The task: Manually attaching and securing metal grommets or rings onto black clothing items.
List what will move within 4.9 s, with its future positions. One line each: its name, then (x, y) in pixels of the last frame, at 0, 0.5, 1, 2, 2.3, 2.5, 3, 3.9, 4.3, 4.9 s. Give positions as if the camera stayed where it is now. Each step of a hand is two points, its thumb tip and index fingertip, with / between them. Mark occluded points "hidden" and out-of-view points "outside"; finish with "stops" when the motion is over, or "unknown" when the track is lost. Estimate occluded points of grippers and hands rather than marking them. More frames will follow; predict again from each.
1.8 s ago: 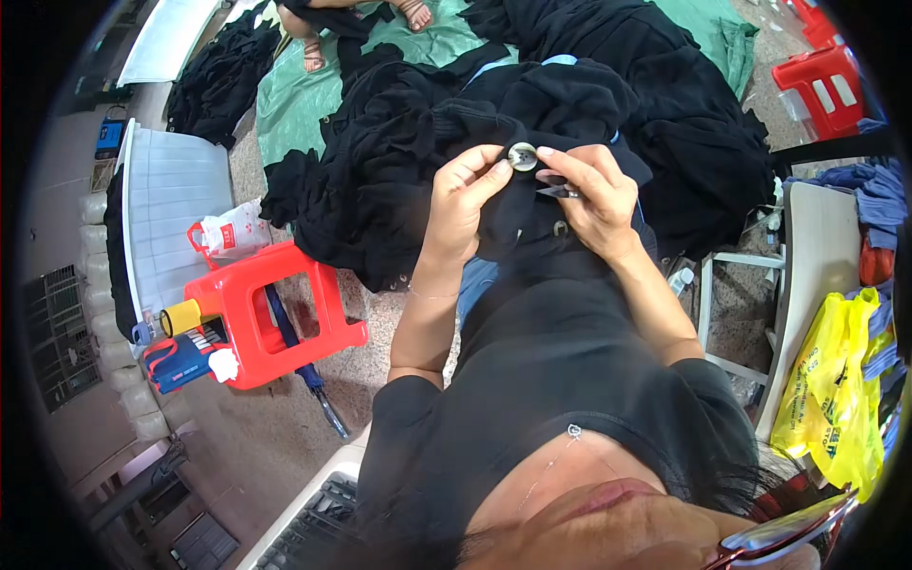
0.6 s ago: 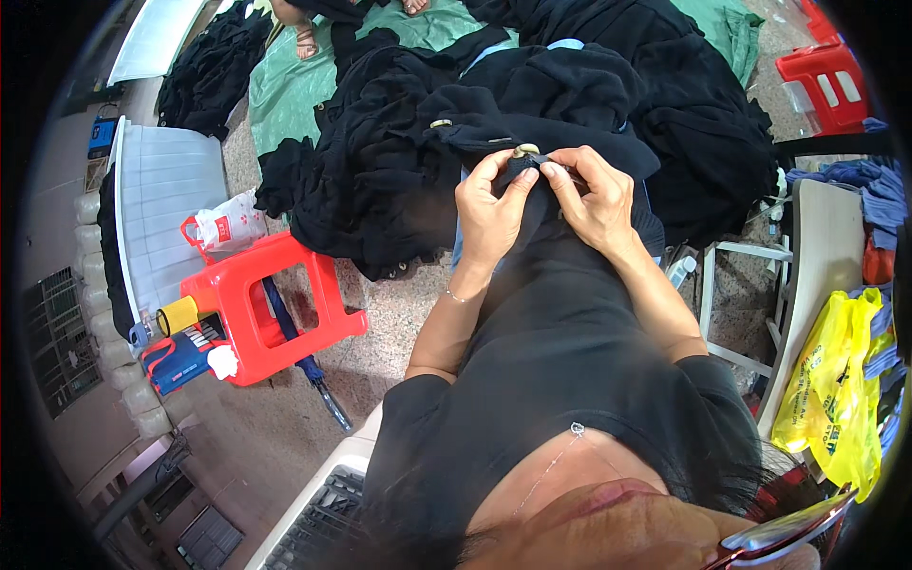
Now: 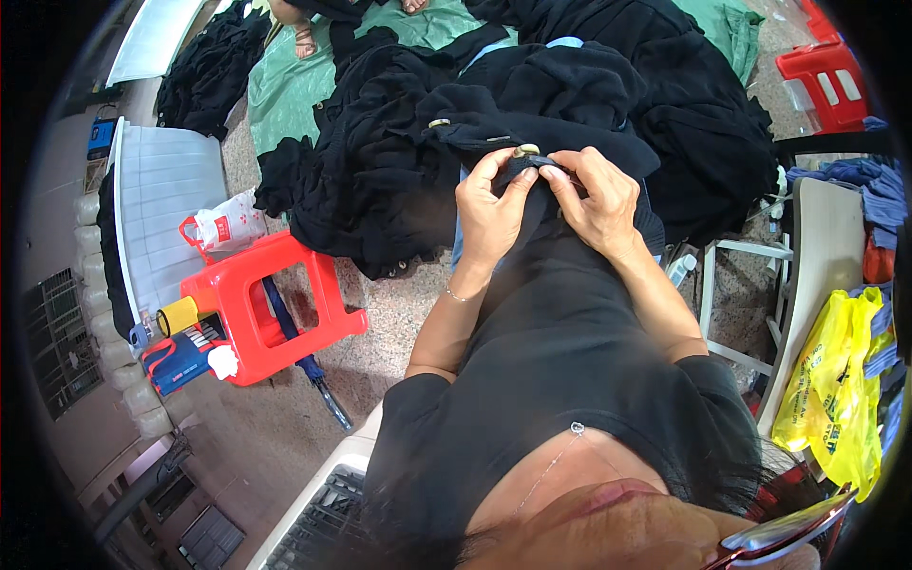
black buttoned cardigan: (542, 120) (540, 119) (596, 155) (555, 118) (555, 118) (551, 117) (549, 118) hidden hidden (549, 118)
small metal thread snips: (547, 164) (564, 159) (569, 156) (580, 149) (577, 151) (572, 138) (553, 158) stops
left hand: (533, 169)/(525, 149) (549, 181)/(528, 146) (558, 272)/(544, 225) (547, 162)/(538, 134) (546, 164)/(536, 145) (538, 159)/(529, 146) (539, 161)/(529, 146) unknown
right hand: (546, 172)/(558, 159) (539, 158)/(544, 148) (777, 165)/(795, 162) (556, 148)/(555, 140) (551, 149)/(551, 143) (562, 149)/(564, 131) (551, 164)/(561, 151) stops

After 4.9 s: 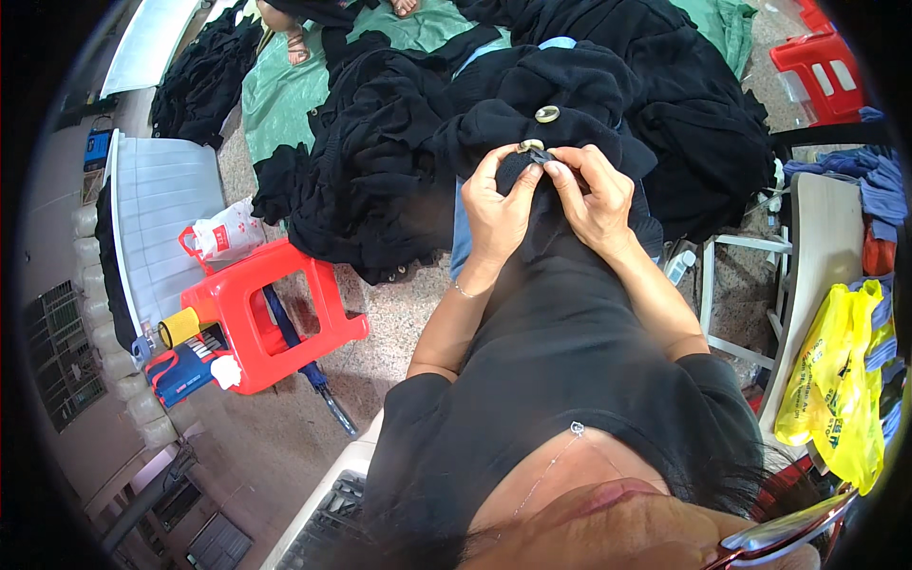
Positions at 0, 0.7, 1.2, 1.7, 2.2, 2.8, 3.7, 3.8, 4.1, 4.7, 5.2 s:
small metal thread snips: (549, 160) (549, 160) (565, 153) (607, 157) (581, 159) (583, 160) (561, 170) (564, 170) (581, 170) (568, 148) (556, 171)
left hand: (539, 163)/(527, 150) (540, 165)/(526, 151) (558, 175)/(541, 149) (537, 170)/(535, 158) (540, 178)/(540, 162) (547, 172)/(535, 153) (535, 175)/(531, 151) (537, 175)/(533, 150) (527, 167)/(535, 150) (521, 171)/(518, 156) (519, 171)/(521, 155)
right hand: (548, 164)/(556, 153) (550, 165)/(558, 158) (549, 155)/(553, 144) (593, 152)/(583, 128) (564, 156)/(562, 143) (552, 159)/(550, 149) (559, 170)/(552, 154) (558, 170)/(552, 154) (551, 165)/(552, 156) (567, 159)/(562, 139) (558, 175)/(561, 162)

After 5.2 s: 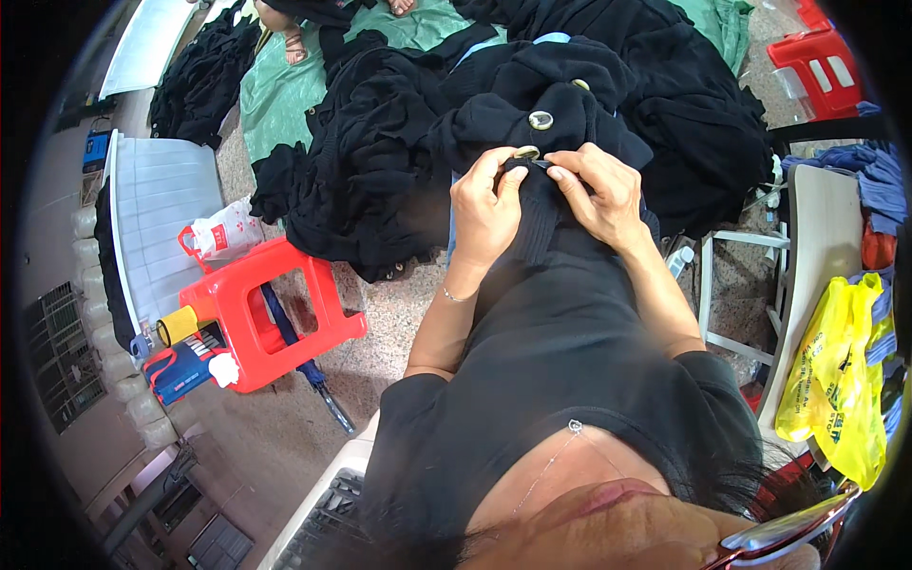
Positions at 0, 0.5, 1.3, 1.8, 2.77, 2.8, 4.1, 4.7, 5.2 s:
small metal thread snips: (550, 165) (547, 163) (547, 161) (571, 161) (565, 144) (560, 141) (587, 136) (632, 151) (566, 174)
left hand: (514, 166)/(516, 150) (518, 168)/(518, 152) (520, 166)/(515, 145) (519, 163)/(535, 149) (528, 163)/(523, 152) (527, 162)/(522, 153) (537, 167)/(527, 156) (544, 174)/(535, 157) (496, 156)/(528, 154)
right hand: (552, 169)/(556, 156) (546, 171)/(554, 157) (545, 170)/(547, 160) (548, 162)/(548, 142) (559, 141)/(553, 135) (561, 145)/(558, 138) (566, 149)/(569, 120) (604, 136)/(602, 115) (547, 180)/(539, 143)

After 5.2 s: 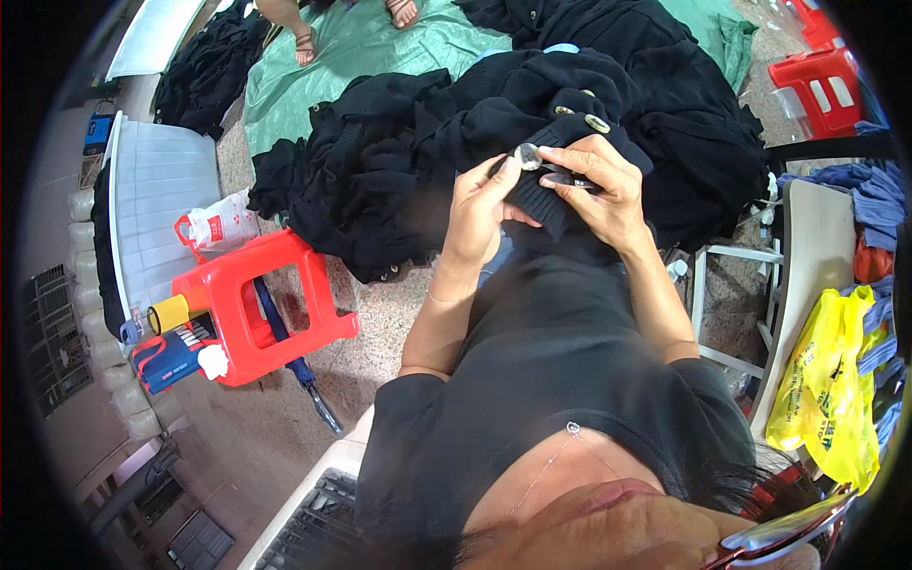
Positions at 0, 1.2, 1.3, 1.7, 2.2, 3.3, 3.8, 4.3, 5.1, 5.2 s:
black buttoned cardigan: (542, 124) (552, 118) (553, 119) (553, 116) (556, 118) (553, 116) (552, 117) (551, 118) (594, 144) (578, 146)
small metal thread snips: (570, 180) (557, 164) (557, 164) (576, 176) (593, 160) (561, 164) (561, 165) (692, 178) (829, 219) (800, 195)
left hand: (503, 158)/(534, 158) (543, 167)/(528, 160) (544, 168)/(530, 160) (539, 164)/(535, 160) (545, 171)/(541, 154) (538, 168)/(536, 149) (541, 169)/(539, 150) (542, 171)/(540, 151) (554, 190)/(550, 167) (541, 190)/(537, 173)
right hand: (550, 185)/(546, 148) (561, 173)/(570, 160) (563, 171)/(570, 160) (570, 175)/(573, 145) (561, 157)/(560, 149) (564, 169)/(573, 158) (561, 171)/(571, 161) (588, 152)/(583, 145) (819, 193)/(816, 195) (791, 174)/(785, 168)

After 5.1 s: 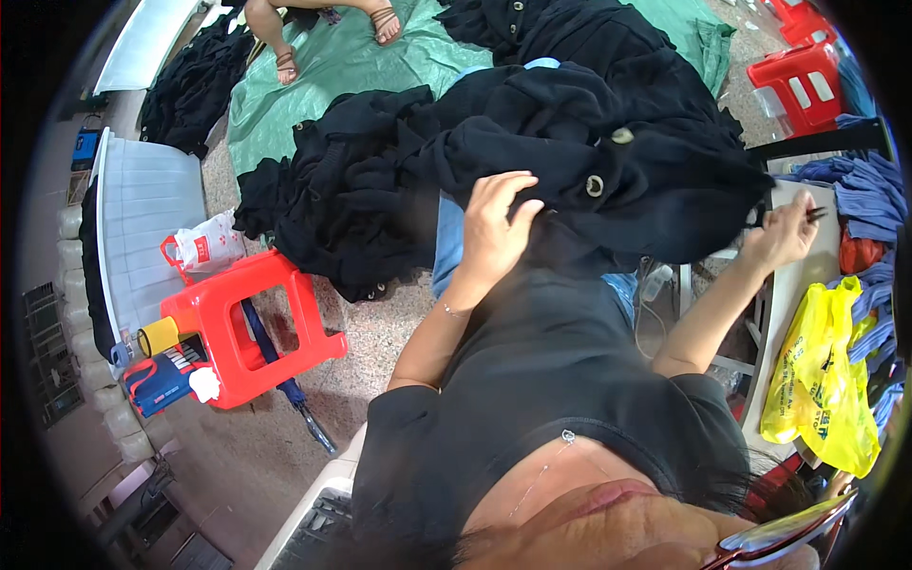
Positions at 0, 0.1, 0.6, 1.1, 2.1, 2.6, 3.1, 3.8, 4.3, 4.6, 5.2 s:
black buttoned cardigan: (577, 157) (557, 161) (529, 163) (524, 159) (575, 161) (632, 118) (686, 80) (616, 63) stops
small metal thread snips: (812, 215) (782, 194) (623, 200) (527, 221) (758, 187) hidden hidden (543, 163) (561, 152) (567, 162) (546, 149)
black buttoned cardigan: hidden hidden hidden hidden hidden hidden hidden (352, 183) (352, 183) (362, 175) (273, 187)
left hand: (538, 204)/(534, 181) (526, 203)/(521, 187) (499, 197)/(492, 150) (449, 127)/(447, 113) (502, 163)/(497, 153) unknown
right hand: (801, 191)/(799, 193) (773, 174)/(767, 168) (600, 205)/(606, 173) (518, 221)/(528, 170) (711, 143)/(728, 119) unknown

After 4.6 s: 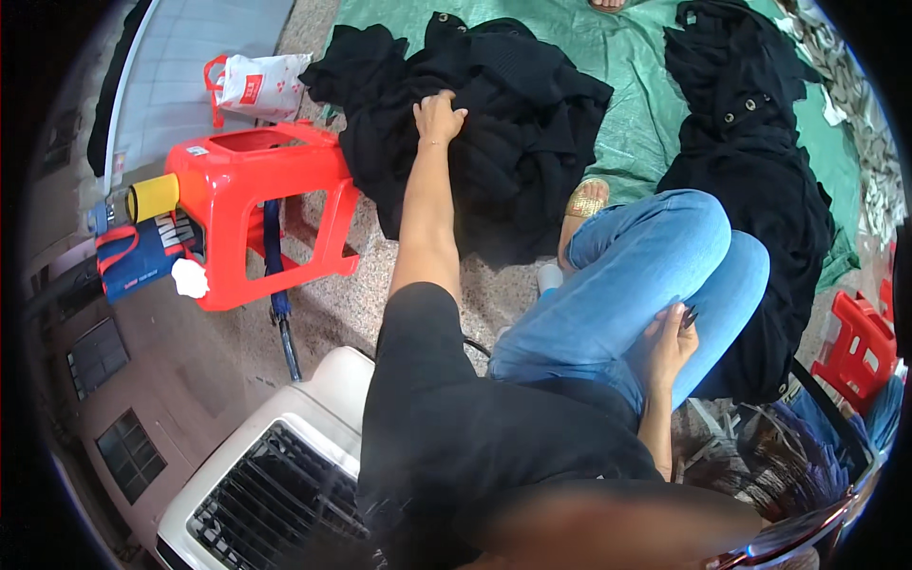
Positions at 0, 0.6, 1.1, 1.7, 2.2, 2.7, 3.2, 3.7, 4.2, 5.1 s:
small metal thread snips: (688, 318) (690, 307) hidden hidden (684, 387) (691, 386) (701, 386) (688, 349) (700, 319) (658, 333)
black buttoned cardigan: (484, 128) (433, 205) (596, 331) (728, 453) (675, 291) (693, 474) (722, 372) (721, 379) (714, 342) (719, 361)
left hand: (461, 109)/(450, 94) outside unknown
right hand: (680, 303)/(659, 315) (677, 295)/(659, 295) (815, 256)/(836, 226) (811, 391)/(826, 379) (664, 367)/(721, 362) (786, 476)/(804, 456) (694, 351)/(707, 352) (666, 322)/(676, 314) (704, 328)/(690, 296) (650, 337)/(667, 331)

